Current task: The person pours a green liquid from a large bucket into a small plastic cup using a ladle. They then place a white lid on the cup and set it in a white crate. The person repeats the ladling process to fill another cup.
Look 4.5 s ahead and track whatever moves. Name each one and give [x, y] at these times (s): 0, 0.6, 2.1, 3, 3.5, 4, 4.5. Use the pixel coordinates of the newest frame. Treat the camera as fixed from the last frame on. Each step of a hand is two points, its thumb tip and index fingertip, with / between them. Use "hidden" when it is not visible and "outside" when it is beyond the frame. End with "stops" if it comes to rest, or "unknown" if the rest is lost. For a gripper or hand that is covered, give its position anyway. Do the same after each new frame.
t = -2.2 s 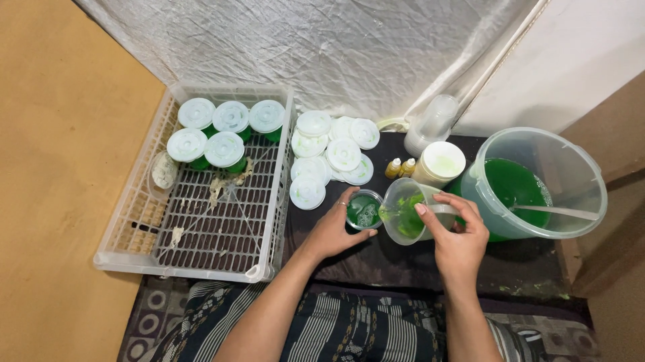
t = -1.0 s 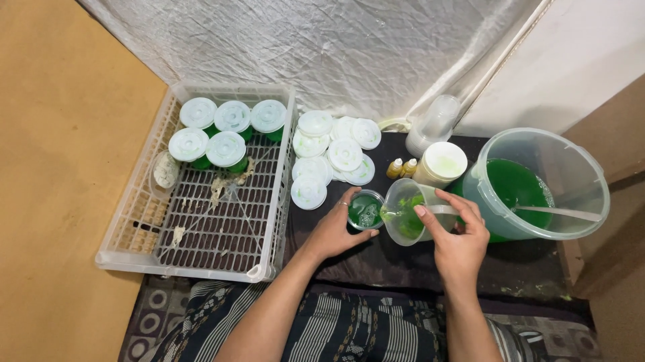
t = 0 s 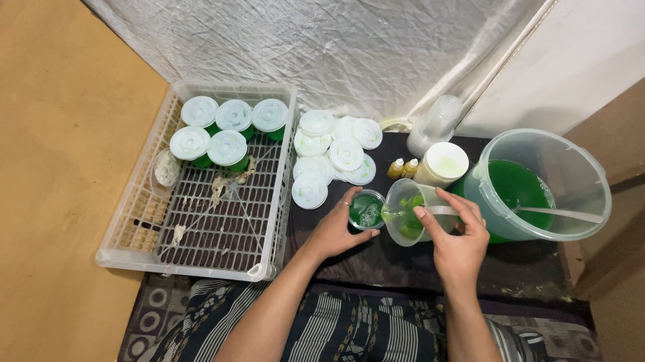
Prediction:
right hand: [414, 211]/[437, 191] [413, 211]/[438, 190] [409, 214]/[435, 190] [404, 215]/[431, 190] [402, 217]/[429, 191] [397, 218]/[422, 190] [390, 223]/[413, 192]

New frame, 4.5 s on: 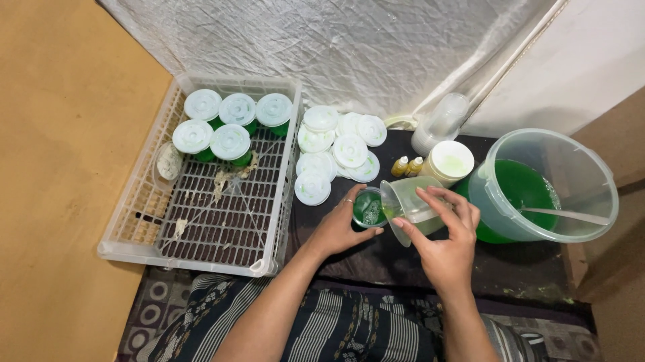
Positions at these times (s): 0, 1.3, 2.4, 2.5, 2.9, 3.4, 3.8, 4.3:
clear plastic measuring jug: [414, 208] [434, 205] [425, 206] stops
white round plastic lid: [312, 188] [312, 188] [312, 188] [312, 188] [312, 188] [315, 185] [318, 181] [361, 157]
left hand: [383, 233]/[368, 183] [384, 233]/[368, 185] [385, 232]/[368, 185] [385, 232]/[368, 185] [384, 233]/[368, 185] [330, 188]/[320, 169] [332, 197]/[308, 163] [382, 172]/[354, 133]
right hand: [395, 221]/[420, 190] [473, 206]/[469, 214] [432, 218]/[463, 219] [433, 218]/[469, 217] [432, 222]/[472, 217] [431, 220]/[468, 215] [430, 228]/[463, 215] [421, 238]/[451, 220]

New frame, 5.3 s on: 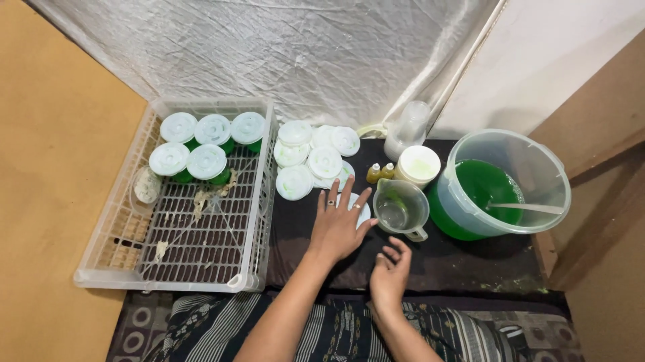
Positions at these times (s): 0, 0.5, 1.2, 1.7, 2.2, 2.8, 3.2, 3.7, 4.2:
left hand: [375, 219]/[369, 188] [372, 216]/[358, 193] [370, 217]/[357, 195] [371, 216]/[358, 194] [366, 217]/[361, 204] [373, 221]/[356, 193] [366, 225]/[364, 202] [371, 219]/[365, 197] [344, 243]/[353, 197]
right hand: [382, 255]/[391, 241] [349, 235]/[367, 208] [345, 234]/[358, 212] [345, 233]/[359, 213] [344, 235]/[362, 212] [347, 237]/[357, 212] [344, 236]/[353, 214] [345, 231]/[359, 214] [345, 243]/[355, 217]

